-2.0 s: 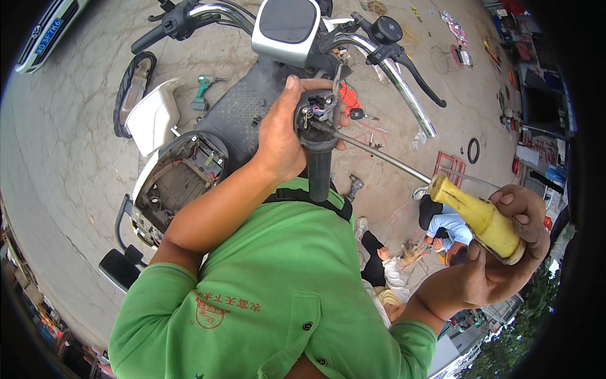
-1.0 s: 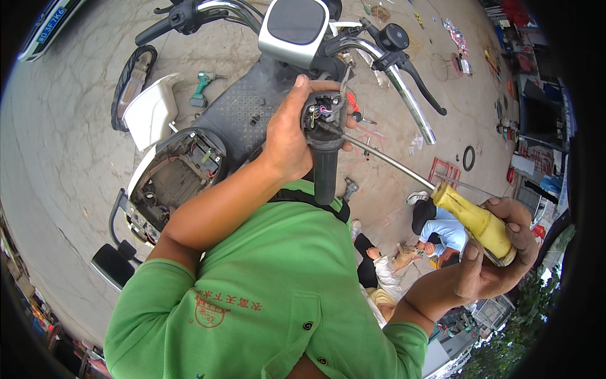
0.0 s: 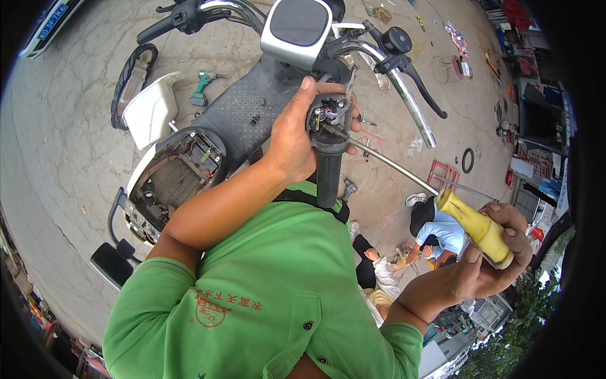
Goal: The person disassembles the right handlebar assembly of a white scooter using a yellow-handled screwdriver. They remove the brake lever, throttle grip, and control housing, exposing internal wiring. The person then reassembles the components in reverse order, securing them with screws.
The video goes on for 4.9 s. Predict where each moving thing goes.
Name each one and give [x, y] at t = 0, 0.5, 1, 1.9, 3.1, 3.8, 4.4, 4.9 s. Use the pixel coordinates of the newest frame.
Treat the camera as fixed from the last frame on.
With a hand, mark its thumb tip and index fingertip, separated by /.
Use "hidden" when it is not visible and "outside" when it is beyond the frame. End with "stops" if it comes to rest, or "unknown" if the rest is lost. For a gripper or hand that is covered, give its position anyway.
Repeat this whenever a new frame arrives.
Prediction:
yellow-handled screwdriver: [449, 201] [441, 199] [438, 196] [468, 198] [436, 189] [332, 190] [327, 188] [328, 183]
black throttle grip: [328, 174] [324, 171] [320, 171] [307, 171] [308, 175] [312, 176] [313, 174] [330, 169]
black control housing with wiring: [329, 117] [323, 114] [319, 114] [303, 112] [305, 117] [314, 128] [308, 145] [333, 149]
left hand: [301, 76]/[345, 91] [297, 74]/[339, 88] [292, 74]/[334, 87] [275, 74]/[332, 91] [278, 77]/[331, 98] [288, 91]/[338, 110] [282, 131]/[292, 125] [250, 137]/[252, 130]
right hand: [473, 250]/[510, 229] [467, 251]/[505, 217] [463, 241]/[502, 224] [488, 244]/[515, 228] [456, 220]/[475, 204] [306, 196]/[322, 185] [308, 194]/[313, 181] [320, 182]/[314, 172]

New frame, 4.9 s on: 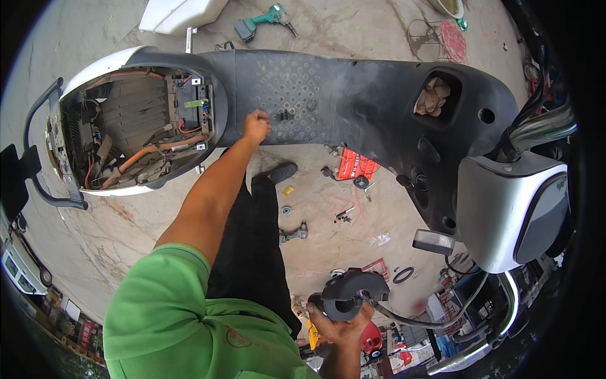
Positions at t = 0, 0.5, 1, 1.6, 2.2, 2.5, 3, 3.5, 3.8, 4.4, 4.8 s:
yellow-handled screwdriver: [324, 329] [328, 324] outside outside [380, 378] outside outside outside outside outside outside
black throttle grip: [336, 305] [319, 305] [336, 373] [377, 373] [404, 373] [411, 374] outside outside outside [411, 371] [407, 368]
black control housing with wiring: [358, 285] [335, 265] [389, 363] [419, 378] outside outside outside hidden hidden hidden hidden
left hand: [261, 123]/[269, 117] [256, 136]/[265, 131] outside/[430, 330] [467, 372]/[450, 349] outside/[454, 360] unknown
right hand: [311, 302]/[317, 295] [302, 317]/[321, 307] outside outside/[367, 364] outside/[395, 365] outside/[405, 368] outside outside outside outside outside

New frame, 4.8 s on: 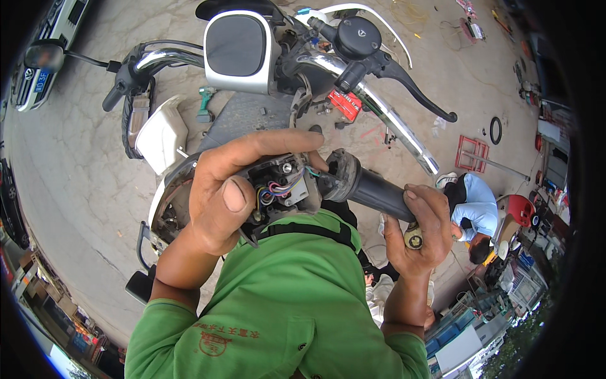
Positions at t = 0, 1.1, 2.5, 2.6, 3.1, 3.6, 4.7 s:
yellow-handled screwdriver: [414, 238] [411, 228] [386, 231] [384, 231] [386, 233] [395, 229] [389, 222]
black throttle grip: [369, 188] [355, 207] [366, 211] [364, 211] [352, 213] [353, 208] [333, 191]
black control housing with wiring: [278, 188] [258, 192] [267, 203] [268, 205] [267, 201] [267, 200] [273, 198]
left hand: [214, 188]/[309, 142] [213, 133]/[305, 147] [268, 192]/[305, 168] [272, 203]/[303, 174] [277, 203]/[287, 195] [279, 204]/[285, 196] [291, 195]/[290, 191]
right hand: [391, 213]/[408, 194] [375, 232]/[383, 199] [410, 229]/[397, 196] [405, 230]/[396, 197] [385, 236]/[389, 205] [383, 233]/[391, 204] [351, 215]/[374, 176]

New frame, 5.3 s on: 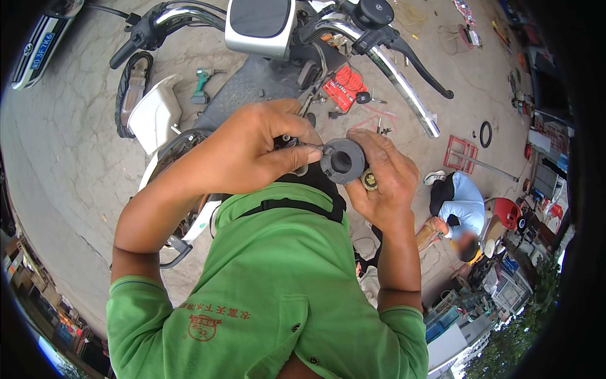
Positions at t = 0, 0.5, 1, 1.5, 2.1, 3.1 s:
yellow-handled screwdriver: [369, 179] [370, 175] [366, 168] [377, 173] [389, 172] [386, 176]
black throttle grip: [344, 161] [343, 160] [337, 155] [349, 156] [363, 158] [363, 160]
black control housing with wiring: [288, 152] [281, 151] [276, 147] [278, 150] [305, 140] [305, 148]
left hand: [310, 161]/[312, 152] [309, 163]/[314, 155] [302, 158]/[307, 152] [293, 157]/[314, 113] [318, 308]/[361, 314] [312, 175]/[305, 107]
right hand: [349, 171]/[355, 134] [339, 171]/[344, 136] [331, 176]/[337, 141] [342, 182]/[351, 152] [352, 174]/[358, 150] [354, 179]/[361, 153]

